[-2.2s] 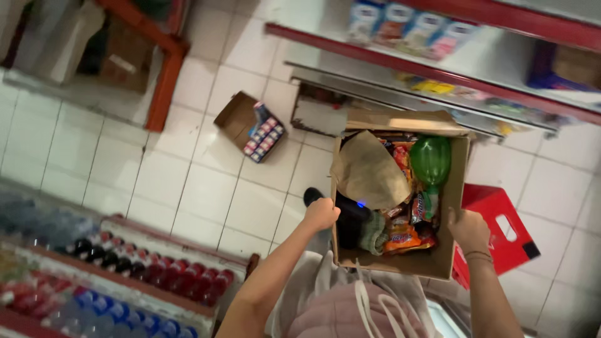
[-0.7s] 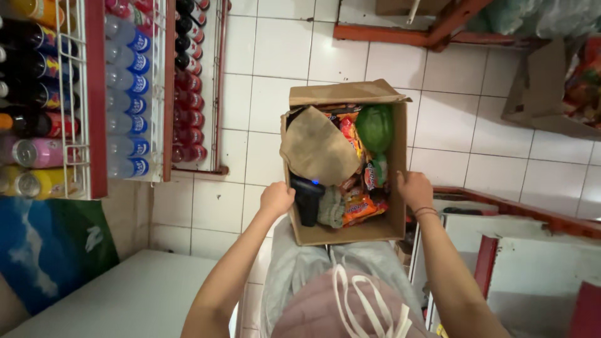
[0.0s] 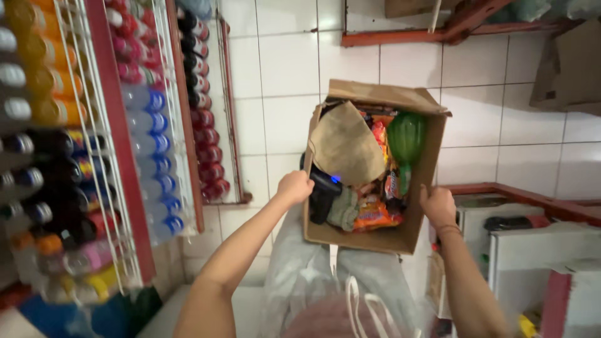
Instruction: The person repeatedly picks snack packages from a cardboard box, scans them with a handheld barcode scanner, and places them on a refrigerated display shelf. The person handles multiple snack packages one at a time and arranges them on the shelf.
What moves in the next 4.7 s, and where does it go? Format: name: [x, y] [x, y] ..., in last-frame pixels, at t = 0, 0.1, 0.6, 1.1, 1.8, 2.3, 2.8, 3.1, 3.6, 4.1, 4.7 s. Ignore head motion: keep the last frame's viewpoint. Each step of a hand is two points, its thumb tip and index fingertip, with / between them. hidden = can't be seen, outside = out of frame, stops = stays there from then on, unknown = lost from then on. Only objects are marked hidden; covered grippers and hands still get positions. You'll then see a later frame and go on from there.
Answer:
large cardboard box of snack packets: [371, 172] [363, 176] [310, 155] [299, 111] [306, 100] [309, 91] [308, 74] stops
black barcode scanner: [324, 192] [318, 192] [269, 171] [256, 121] [264, 103] [271, 89] [275, 72] [280, 80] [280, 81] [278, 105] [276, 105]
brown cardboard sheet: [347, 146] [343, 146] [296, 127] [294, 90] [307, 84] [312, 80] [320, 75] [331, 87] [334, 106] [329, 101] [307, 89]
green spray bottle: [407, 143] [398, 145] [341, 123] [332, 95] [338, 94] [337, 93] [343, 73] [343, 73] [343, 73] [343, 73] [323, 76]
gray-green checkered cloth: [344, 208] [336, 211] [283, 187] [265, 137] [267, 118] [267, 106] [282, 96] [282, 96] [282, 96] [285, 105] [290, 117]
left hand: [311, 182]/[304, 185] [305, 178]/[297, 181] [256, 152]/[250, 155] [250, 102]/[243, 104] [262, 81]/[260, 80] [265, 72]/[264, 72] [279, 88]/[274, 78] [273, 98]/[273, 66] [280, 99]/[270, 68] [283, 113]/[281, 115] [283, 120]/[284, 118]
right hand: [420, 184]/[429, 195] [413, 187]/[421, 197] [358, 168]/[365, 177] [334, 143]/[337, 153] [330, 145]/[330, 155] [320, 144]/[321, 154] [320, 83]/[335, 80] [331, 94]/[337, 87] [330, 120]/[329, 123] [324, 113]/[324, 116] [309, 104]/[308, 110]

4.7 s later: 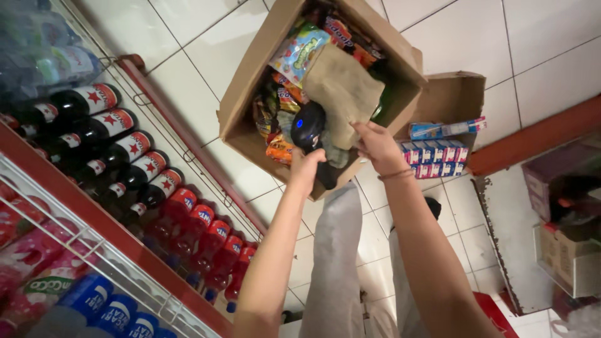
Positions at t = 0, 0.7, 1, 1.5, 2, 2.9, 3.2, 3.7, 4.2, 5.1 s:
small cardboard box of milk cartons: [441, 124] [441, 124] [441, 124] [441, 124] [441, 124] [368, 116] [376, 108] [411, 104] [403, 120] [361, 87]
black barcode scanner: [309, 130] [381, 151] [378, 127] [354, 98] [327, 102] [342, 118] [347, 113] [375, 111] [362, 123] [334, 103]
brown cardboard sheet: [344, 92] [417, 114] [405, 98] [373, 86] [370, 80] [401, 77] [421, 76] [459, 71] [461, 80] [392, 27]
green spray bottle: [377, 89] [387, 95] [385, 96] [371, 97] [361, 98] [373, 95] [396, 96] [423, 96] [417, 108] [358, 74]
gray-green checkered cloth: [335, 153] [358, 120] [356, 109] [334, 96] [345, 101] [361, 86] [368, 96] [390, 90] [378, 102] [325, 76]
left hand: [324, 153]/[323, 147] [393, 190]/[394, 164] [387, 157]/[387, 149] [367, 117]/[364, 114] [337, 115]/[326, 112] [332, 145]/[329, 148] [337, 141]/[331, 145] [355, 135]/[347, 140] [350, 153]/[341, 159] [331, 133]/[327, 138]
right hand: [356, 124]/[353, 130] [423, 158]/[406, 156] [404, 144]/[398, 137] [383, 101]/[373, 109] [371, 108]/[373, 93] [413, 124]/[411, 121] [418, 126]/[419, 123] [451, 134]/[452, 131] [453, 148]/[460, 148] [424, 88]/[425, 81]

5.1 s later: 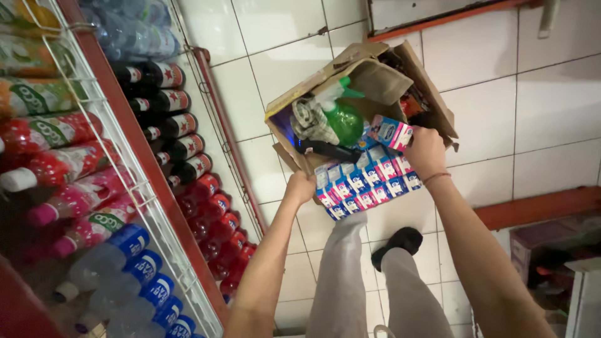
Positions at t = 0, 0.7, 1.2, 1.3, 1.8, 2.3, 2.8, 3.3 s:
large cardboard box of snack packets: [390, 108] [364, 100] [318, 93] [318, 89] [335, 77] [347, 93] [358, 127] [340, 115]
small cardboard box of milk cartons: [346, 133] [332, 112] [306, 94] [307, 92] [325, 82] [343, 96] [354, 125] [324, 107]
black barcode scanner: [319, 146] [304, 128] [270, 103] [269, 95] [294, 74] [307, 93] [323, 120] [294, 97]
brown cardboard sheet: [377, 81] [367, 50] hidden hidden hidden [400, 61] [417, 104] [366, 83]
green spray bottle: [344, 120] [332, 96] [300, 72] [303, 72] [326, 63] [352, 82] [365, 113] [329, 91]
gray-green checkered cloth: [312, 119] [299, 96] [263, 74] [265, 71] [294, 65] [322, 60] [341, 93] [311, 68]
left hand: [314, 175]/[311, 180] [294, 185]/[295, 186] [292, 178]/[289, 183] [290, 172]/[287, 178] [282, 146]/[277, 153] [284, 162]/[281, 166] [288, 184]/[285, 185] [286, 201]/[285, 199]
right hand: [407, 140]/[408, 134] [425, 123]/[430, 114] [393, 115]/[389, 133] [388, 111]/[387, 126] [390, 133]/[385, 142] [390, 163]/[385, 168] [392, 186]/[383, 193] [370, 236]/[374, 231]

